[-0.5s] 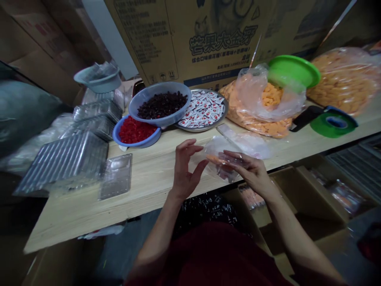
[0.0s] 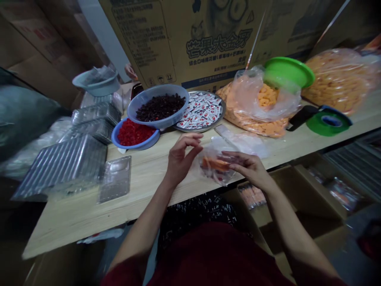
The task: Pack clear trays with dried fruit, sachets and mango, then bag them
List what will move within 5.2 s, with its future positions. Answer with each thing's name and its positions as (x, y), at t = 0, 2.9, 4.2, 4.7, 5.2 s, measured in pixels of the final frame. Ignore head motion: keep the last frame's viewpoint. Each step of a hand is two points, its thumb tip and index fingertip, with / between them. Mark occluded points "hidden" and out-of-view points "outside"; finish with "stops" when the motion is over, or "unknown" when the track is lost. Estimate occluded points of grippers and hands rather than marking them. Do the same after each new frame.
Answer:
clear compartment tray: hidden (80, 186) (153, 176) (183, 177) (175, 175)
left hand: (202, 150)/(202, 146) (58, 187)/(58, 189) (141, 197)/(145, 198) (164, 187)/(162, 176) (134, 141)/(132, 140)
right hand: (228, 166)/(222, 152) (196, 184)/(194, 174) (171, 180)/(175, 166) (193, 169)/(197, 157) (185, 184)/(184, 172)

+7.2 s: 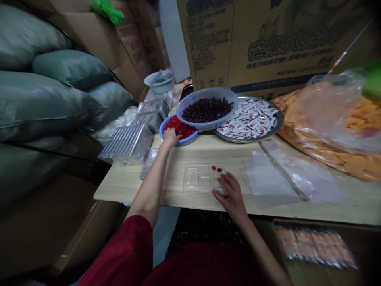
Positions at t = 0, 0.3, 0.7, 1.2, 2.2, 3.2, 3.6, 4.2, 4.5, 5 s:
red dried fruit piece: hidden hidden hidden (179, 128) hidden (218, 175) stops
red dried fruit piece: hidden hidden hidden hidden hidden hidden hidden hidden (175, 125) (206, 162)
right hand: (216, 191)/(218, 180) (216, 190)/(217, 181) (216, 190)/(217, 181) (216, 190)/(217, 182) (218, 189)/(218, 181) (230, 184)/(226, 179) (216, 190)/(219, 174) (218, 189)/(218, 179) (220, 189)/(219, 180) (235, 183)/(232, 179)

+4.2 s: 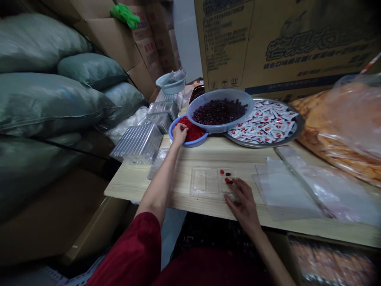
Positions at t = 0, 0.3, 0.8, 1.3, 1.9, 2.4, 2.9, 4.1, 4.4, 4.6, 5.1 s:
red dried fruit piece: hidden (186, 125) (217, 166) (228, 187) stops
white and red sachet: hidden hidden hidden hidden hidden hidden hidden (240, 183) (225, 184) (221, 184) (219, 186)
left hand: (187, 129)/(186, 128) (187, 125)/(185, 124) (217, 166)/(217, 164) (228, 187)/(230, 186) (183, 168)/(184, 163) (193, 179)/(192, 170) (190, 180)/(190, 174) (222, 168)/(222, 163) (226, 185)/(222, 176) (222, 185)/(218, 178) (220, 181)/(222, 177)
right hand: (228, 195)/(228, 185) (230, 195)/(230, 186) (247, 190)/(244, 186) (238, 192)/(235, 185) (233, 199)/(229, 189) (259, 171)/(259, 160) (251, 133)/(248, 132) (240, 175)/(237, 169) (226, 181)/(226, 168) (223, 183)/(224, 169) (235, 199)/(228, 190)

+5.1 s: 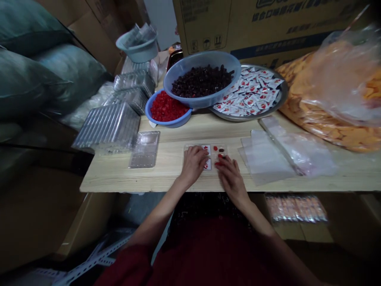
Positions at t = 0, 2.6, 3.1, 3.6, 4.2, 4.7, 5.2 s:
orange mango piece: hidden hidden (240, 141) (194, 149) (190, 144) (192, 152) (196, 154)
orange mango piece: hidden hidden (256, 136) (212, 141) (208, 146) (211, 147) (213, 150)
left hand: (207, 159)/(209, 155) (167, 164)/(165, 159) (214, 157)/(207, 141) (196, 156)/(191, 143) (185, 146)/(188, 147) (197, 156)/(195, 152) (192, 151)/(191, 148)

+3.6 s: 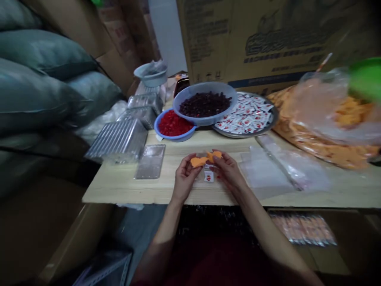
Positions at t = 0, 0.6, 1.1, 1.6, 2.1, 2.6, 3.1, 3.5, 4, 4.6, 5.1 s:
clear compartment tray: (208, 169) (208, 169) (208, 169) (208, 169) (208, 169) (207, 171) (205, 170) (206, 169) (212, 177) stops
clear tray lid: (151, 161) (151, 161) (151, 161) (151, 161) (151, 161) (151, 161) (151, 161) (151, 161) (150, 160) (151, 154) (201, 171)
orange mango piece: (198, 161) (194, 158) (196, 165) (199, 167) (196, 170) (194, 172) (195, 171) (195, 170) (199, 179) stops
orange mango piece: (215, 155) (211, 159) (214, 161) (215, 164) (201, 161) (194, 164) (194, 158) (197, 162) (199, 171) stops
left hand: (201, 168)/(195, 156) (191, 159)/(193, 160) (200, 168)/(198, 165) (196, 164)/(195, 161) (199, 164)/(197, 159) (190, 167)/(192, 165) (198, 169)/(202, 162) (162, 161)/(160, 162) (159, 161)/(160, 164) (155, 160)/(157, 163) (170, 168)/(177, 164)
right hand: (214, 157)/(213, 151) (209, 161)/(210, 156) (211, 162)/(213, 156) (213, 165)/(215, 158) (206, 164)/(206, 155) (198, 168)/(195, 163) (206, 162)/(202, 161) (208, 182)/(207, 160) (214, 188)/(211, 166) (201, 185)/(197, 180) (223, 174)/(231, 160)

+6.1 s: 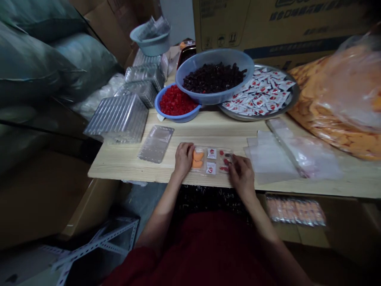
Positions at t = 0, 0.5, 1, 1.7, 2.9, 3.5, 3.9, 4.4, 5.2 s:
clear compartment tray: (211, 161) (212, 164) (212, 164) (215, 167) (226, 174) (212, 156) (213, 157) (238, 161) (250, 175)
clear tray lid: (211, 160) (213, 163) (212, 164) (215, 166) (228, 172) (215, 155) (216, 157) (242, 161) (256, 175)
red dried fruit piece: (221, 153) (222, 155) (222, 157) (226, 156) (237, 161) (217, 142) (219, 143) (242, 147) hidden
dark dried fruit piece: (227, 155) (228, 157) (228, 159) (232, 158) hidden (224, 140) (226, 142) (250, 148) hidden
red dried fruit piece: (226, 161) hidden hidden hidden hidden (225, 148) (227, 149) (249, 154) hidden
dark dried fruit piece: hidden hidden hidden hidden hidden (230, 147) (232, 149) (255, 154) hidden
red dried fruit piece: (224, 168) (225, 171) (223, 173) hidden hidden (236, 155) (238, 156) (264, 161) hidden
white and red sachet: (212, 153) (213, 157) (213, 157) (215, 158) (225, 164) (208, 148) (210, 149) (234, 154) (250, 166)
white and red sachet: (211, 168) (212, 172) (211, 171) (216, 175) (225, 183) (214, 165) (217, 166) (239, 170) (253, 183)
orange mango piece: (197, 164) (198, 168) (199, 168) (200, 172) (210, 180) (200, 170) (203, 171) (225, 175) (240, 186)
orange mango piece: (198, 156) (199, 160) (199, 159) (201, 161) (208, 167) (196, 159) (198, 159) (221, 164) (235, 174)
left hand: (194, 146)/(196, 145) (196, 156)/(194, 147) (203, 181)/(203, 160) (199, 162)/(197, 155) (212, 177)/(212, 170) (201, 165)/(201, 156) (204, 166)/(204, 158) (229, 169)/(226, 162) (246, 180)/(241, 174)
right hand: (231, 162)/(232, 153) (230, 165)/(225, 157) (229, 176)/(230, 163) unknown

